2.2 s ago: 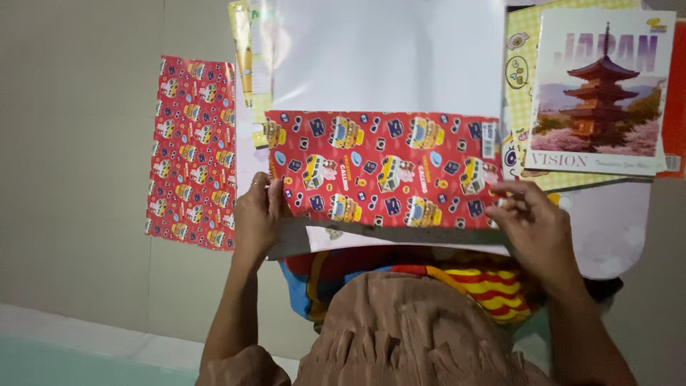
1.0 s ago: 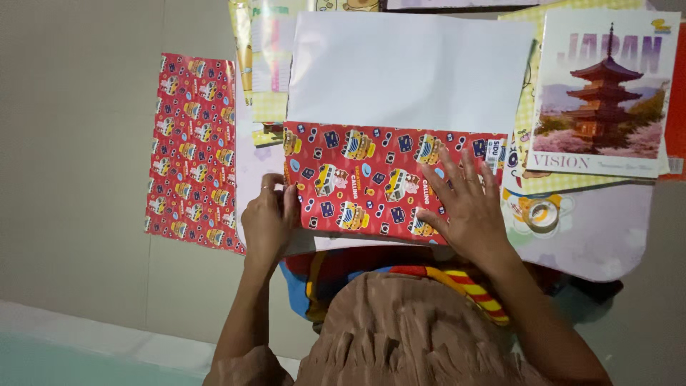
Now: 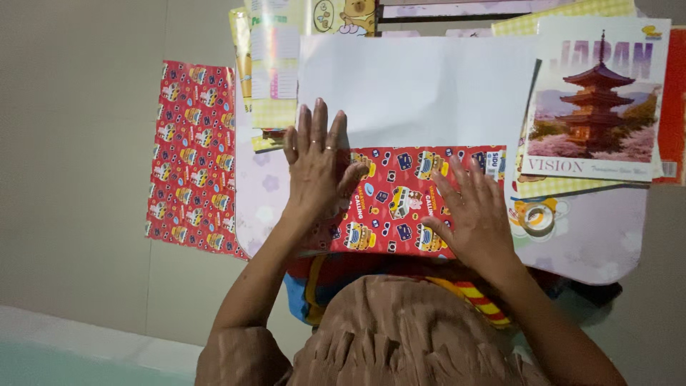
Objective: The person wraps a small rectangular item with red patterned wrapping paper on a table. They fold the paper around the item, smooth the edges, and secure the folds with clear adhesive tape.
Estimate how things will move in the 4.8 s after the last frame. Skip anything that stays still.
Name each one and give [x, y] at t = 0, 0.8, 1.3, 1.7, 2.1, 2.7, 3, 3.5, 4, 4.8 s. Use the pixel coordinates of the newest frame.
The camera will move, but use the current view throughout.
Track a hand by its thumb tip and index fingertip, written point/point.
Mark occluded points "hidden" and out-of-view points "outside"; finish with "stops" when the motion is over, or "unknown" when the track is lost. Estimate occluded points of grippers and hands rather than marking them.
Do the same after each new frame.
red patterned wrapping paper: [402, 155] [403, 169] [404, 166] [402, 190] [406, 179] [408, 183] [411, 185] [403, 189] [405, 190] [404, 171]
left hand: [367, 164]/[335, 109] [417, 234]/[407, 176] [416, 231]/[406, 173] [419, 226]/[405, 168] [426, 228]/[401, 194] [386, 217]/[385, 210] [355, 194]/[354, 178] [285, 150]/[280, 138] [310, 160]/[303, 154] [379, 200]/[362, 152]
right hand: [422, 220]/[435, 172] [454, 104]/[467, 68] [450, 65]/[457, 56] [456, 139]/[462, 133] [466, 115]/[468, 118] [431, 210]/[433, 199] [437, 217]/[438, 206] [420, 229]/[428, 210] [414, 253]/[423, 213] [415, 233]/[418, 201]

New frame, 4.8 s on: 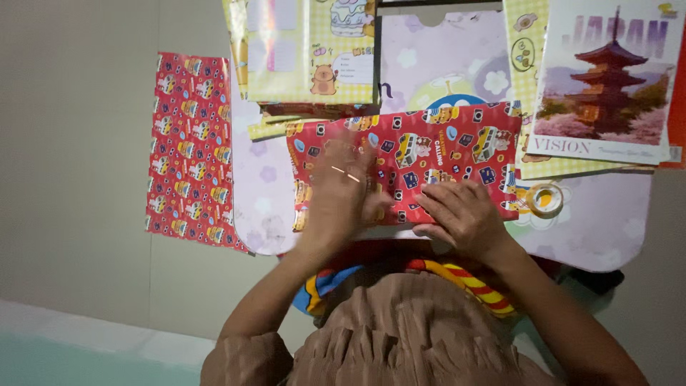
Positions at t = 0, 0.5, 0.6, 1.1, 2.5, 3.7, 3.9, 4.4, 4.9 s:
red patterned wrapping paper: [405, 166] [397, 172] [397, 175] [399, 176] [399, 185] [407, 178] [409, 175] [406, 175] [413, 176]
Japan pagoda notebook: [607, 81] [607, 81] [607, 81] [607, 81] hidden [550, 76] [571, 72] [415, 171] [428, 179]
roll of clear tape: [546, 199] [546, 199] [546, 199] [546, 199] [546, 199] [546, 199] [546, 199] [546, 199] [520, 183]
left hand: [380, 196]/[363, 147] [403, 228]/[398, 178] [416, 231]/[402, 172] [427, 230]/[416, 173] [410, 228]/[408, 170] [406, 231]/[388, 136] [408, 227]/[389, 134] [345, 152]/[352, 130] [374, 170]/[352, 120]
right hand: [417, 229]/[420, 197] [431, 225]/[446, 185] [428, 224]/[443, 187] [579, 147]/[631, 130] unknown

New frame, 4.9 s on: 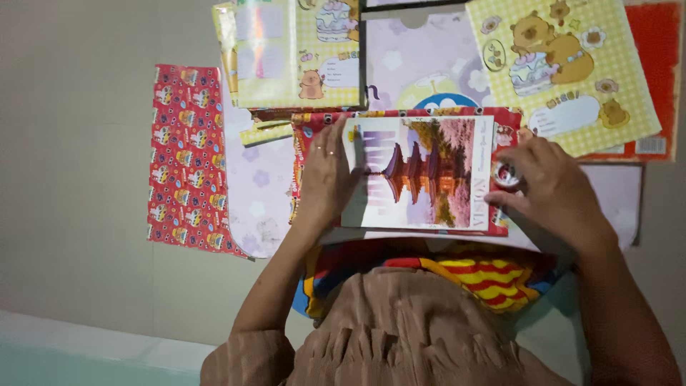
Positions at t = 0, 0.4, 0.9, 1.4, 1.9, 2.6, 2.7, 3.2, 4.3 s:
red patterned wrapping paper: [403, 172] [401, 169] [397, 175] [396, 186] [393, 171] [401, 170] [398, 171] [391, 160] [382, 160]
Japan pagoda notebook: [416, 174] [415, 172] [414, 181] [460, 119] [526, 72] [603, 131] [587, 137] [591, 126] [427, 41]
roll of clear tape: [507, 174] [562, 178] stops
left hand: [365, 168]/[339, 118] [367, 174]/[357, 131] [361, 255]/[350, 149] [367, 237]/[344, 154] [367, 224]/[375, 207] [386, 227]/[402, 202] [399, 230]/[420, 201] [367, 136]/[399, 106] [401, 187]/[396, 136]
right hand: [490, 199]/[505, 157] [544, 192]/[568, 165] [451, 186]/[465, 120] [519, 103]/[523, 79] [605, 67]/[622, 48] [637, 85]/[649, 76] [639, 83]/[649, 75] [647, 75]/[653, 68] outside

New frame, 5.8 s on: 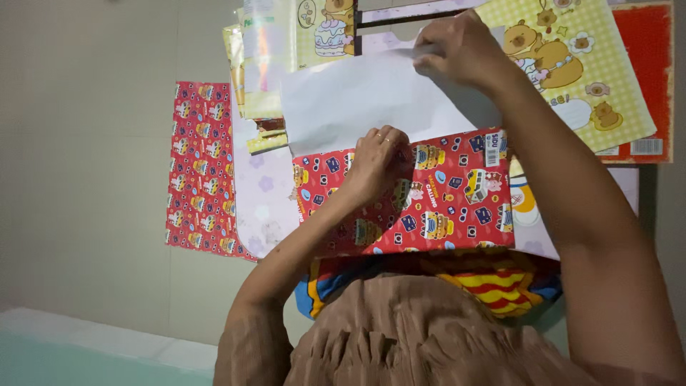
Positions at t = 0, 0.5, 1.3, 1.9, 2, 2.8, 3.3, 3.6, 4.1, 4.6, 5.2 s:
red patterned wrapping paper: [399, 155] [417, 118] [486, 112] [513, 97] [504, 105] [510, 108] [475, 108] [454, 107] [449, 106] [449, 109] [455, 111]
left hand: [404, 168]/[403, 145] [418, 105]/[433, 86] [502, 124]/[515, 116] [495, 113]/[507, 105] [485, 121]/[508, 109] [491, 177]/[513, 132] [491, 174]/[517, 122] [479, 158]/[493, 98] [405, 112]/[394, 83] [398, 133]/[387, 100] [417, 121]/[388, 91]
right hand: [416, 66]/[422, 45] [507, 27]/[511, 22] [626, 56]/[624, 53] [626, 91]/[637, 85] [614, 118]/[628, 109] [601, 148]/[617, 125] [585, 139]/[574, 115] [515, 125]/[497, 102] [452, 145]/[459, 111] [423, 152]/[433, 113] [424, 149]/[430, 114]

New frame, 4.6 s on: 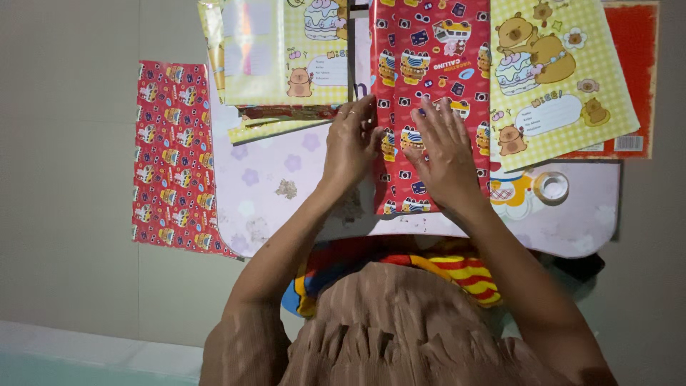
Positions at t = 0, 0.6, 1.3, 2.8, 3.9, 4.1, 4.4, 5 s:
left hand: [380, 131]/[369, 96] [399, 119]/[369, 87] [392, 122]/[377, 91] [384, 108]/[381, 92] [407, 145]/[382, 83] [405, 147]/[382, 75] [402, 147]/[378, 49] [399, 142]/[376, 45]
right hand: [405, 150]/[415, 111] [406, 147]/[412, 112] [498, 114]/[508, 91] [403, 161]/[419, 107] [410, 103]/[412, 63] [434, 78]/[447, 34] [440, 68]/[456, 23] [449, 89]/[458, 60]

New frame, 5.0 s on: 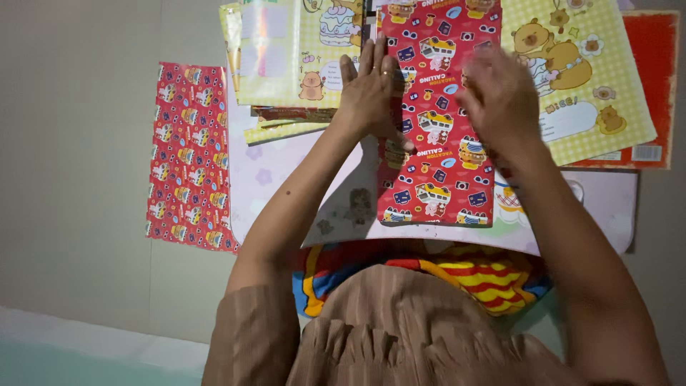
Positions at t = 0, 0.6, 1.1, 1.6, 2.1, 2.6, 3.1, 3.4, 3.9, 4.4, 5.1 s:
red patterned wrapping paper: [438, 114] [438, 127] [434, 129] [433, 130] [438, 130] [438, 131] [437, 132] [440, 132] [429, 118] [427, 116] [435, 117]
left hand: [405, 150]/[383, 52] [404, 208]/[395, 127] [395, 221]/[419, 186] [392, 223]/[405, 194] [381, 230]/[401, 197] [382, 222]/[390, 196] [391, 218]/[395, 197] [392, 222]/[397, 206] [376, 194]/[386, 182] [393, 189]/[387, 164] [388, 164]/[375, 128]
right hand: [456, 99]/[466, 70] [403, 189]/[433, 120] [415, 226]/[423, 153] [444, 231]/[450, 167] [455, 232]/[457, 169] [432, 218]/[447, 166] [434, 216]/[443, 167] [433, 228]/[433, 180] [453, 207]/[453, 167] [472, 192]/[466, 172] [407, 155]/[403, 121]

